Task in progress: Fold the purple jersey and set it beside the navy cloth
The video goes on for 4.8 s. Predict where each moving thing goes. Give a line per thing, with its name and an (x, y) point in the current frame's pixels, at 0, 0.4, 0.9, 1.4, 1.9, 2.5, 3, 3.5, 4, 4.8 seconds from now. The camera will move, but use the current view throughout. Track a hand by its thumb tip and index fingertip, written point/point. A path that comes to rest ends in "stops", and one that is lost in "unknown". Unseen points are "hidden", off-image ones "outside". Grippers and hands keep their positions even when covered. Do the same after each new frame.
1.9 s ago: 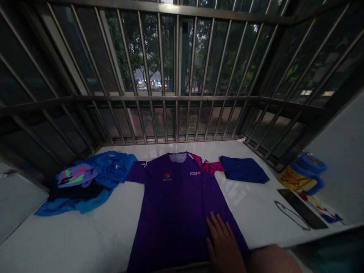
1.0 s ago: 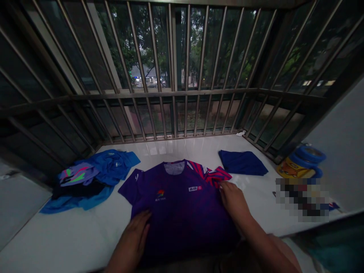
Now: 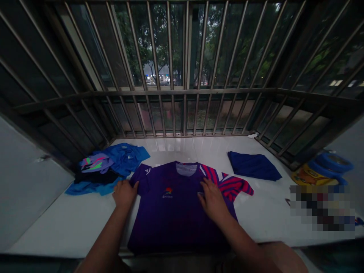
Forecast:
purple jersey: (183, 206) (184, 206) (182, 209) (184, 208) (185, 208) (186, 207) (186, 207) (186, 209) (174, 210) (171, 211)
left hand: (137, 181)/(130, 183) (157, 200)/(161, 191) (145, 200)/(147, 196) (142, 200)/(146, 199) (150, 212)/(146, 218) (141, 220)/(138, 221) (153, 199)/(154, 188) (164, 197)/(167, 186) (153, 200)/(153, 187) (185, 179)/(182, 172)
right hand: (201, 193)/(201, 182) (192, 201)/(192, 188) (185, 199)/(181, 197) (175, 229)/(173, 229) (182, 225)/(178, 224) (183, 227)/(178, 224) (186, 220)/(179, 212) (197, 209)/(193, 203) (225, 183)/(227, 179) (183, 234)/(178, 230)

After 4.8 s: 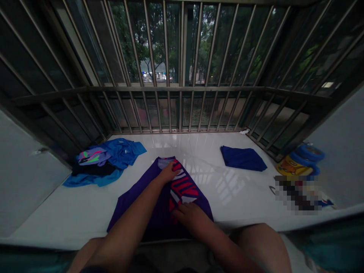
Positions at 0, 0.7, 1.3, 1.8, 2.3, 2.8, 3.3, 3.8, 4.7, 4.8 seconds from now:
purple jersey: (166, 199) (167, 199) (168, 198) (169, 197) (166, 196) (164, 197) (164, 205) (173, 199) (178, 196) (176, 198)
left hand: (180, 170)/(178, 165) (176, 173)/(177, 165) (183, 165)/(185, 160) (158, 156)/(158, 155) (158, 156)/(154, 159) (144, 185)/(146, 186) (151, 202)/(153, 191) (169, 185)/(165, 174) (159, 168)/(157, 160) (156, 169)/(155, 162)
right hand: (177, 217)/(173, 214) (208, 190)/(207, 186) (207, 192)/(202, 189) (204, 179)/(201, 177) (176, 152)/(180, 152) (187, 185)/(184, 185) (183, 202)/(181, 189) (185, 183)/(188, 171) (197, 164)/(195, 160) (197, 165)/(197, 161)

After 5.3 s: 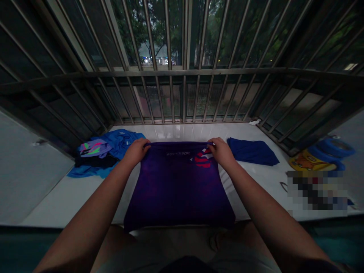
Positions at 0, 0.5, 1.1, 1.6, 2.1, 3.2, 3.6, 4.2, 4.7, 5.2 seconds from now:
purple jersey: (179, 184) (179, 195) (179, 196) (179, 197) (180, 197) (181, 188) (184, 178) (182, 183) (184, 184) (186, 187)
left hand: (150, 146)/(150, 145) (130, 220)/(132, 209) (141, 201)/(139, 195) (131, 223)/(131, 221) (137, 240)/(135, 231) (156, 192)/(158, 179) (160, 181)/(160, 181) (152, 202)/(155, 201) (144, 221)/(147, 204) (148, 219)/(150, 205)
right hand: (209, 145)/(207, 144) (222, 213)/(219, 202) (220, 202)/(215, 199) (233, 211)/(231, 209) (228, 224)/(227, 221) (212, 190)/(210, 178) (215, 177)/(213, 176) (222, 198)/(215, 193) (221, 211)/(217, 196) (225, 191)/(234, 192)

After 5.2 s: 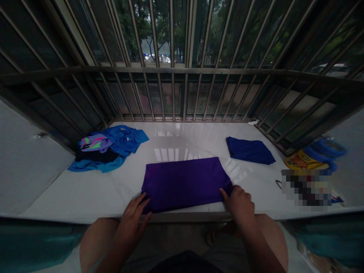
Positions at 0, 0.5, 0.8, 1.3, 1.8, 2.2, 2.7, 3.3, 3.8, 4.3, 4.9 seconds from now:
purple jersey: (185, 184) (172, 185) (166, 186) (163, 188) (175, 192) (181, 199) (220, 176) (251, 145) (251, 150) stops
blue shirt with white logo: (126, 140) (126, 140) (126, 140) (126, 140) (126, 140) (126, 140) (126, 140) (126, 140) (126, 140) (126, 140) (196, 177)
left hand: (148, 212)/(150, 199) (133, 187)/(136, 185) (151, 170)/(146, 169) (146, 170)/(152, 168) (148, 212)/(156, 204) (150, 218)/(161, 214) (203, 158)/(203, 160) (236, 160)/(241, 153) (191, 183)/(195, 177) (144, 154)/(142, 156) (191, 208)/(190, 212)
right hand: (223, 188)/(232, 189) (191, 174)/(191, 170) (146, 198)/(144, 197) (143, 219)/(139, 210) (181, 214)/(175, 207) (202, 221)/(191, 211) (246, 162)/(243, 164) (278, 153)/(270, 151) (233, 190)/(233, 185) (234, 189)/(233, 186) (215, 186)/(212, 176)

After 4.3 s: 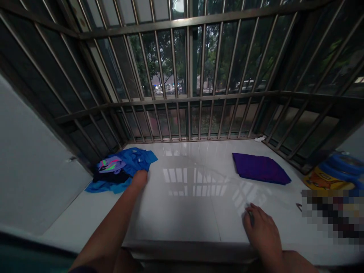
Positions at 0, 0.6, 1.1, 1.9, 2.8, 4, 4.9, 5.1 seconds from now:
blue shirt with white logo: (136, 162) (204, 198) (198, 195) stops
left hand: (152, 174)/(151, 176) (200, 235)/(200, 241) (154, 182)/(155, 182) (152, 184)/(152, 182) stops
right hand: (247, 213)/(246, 209) (225, 209)/(221, 198) (215, 206)/(211, 202) (214, 207)/(209, 206) (213, 203)/(210, 203) stops

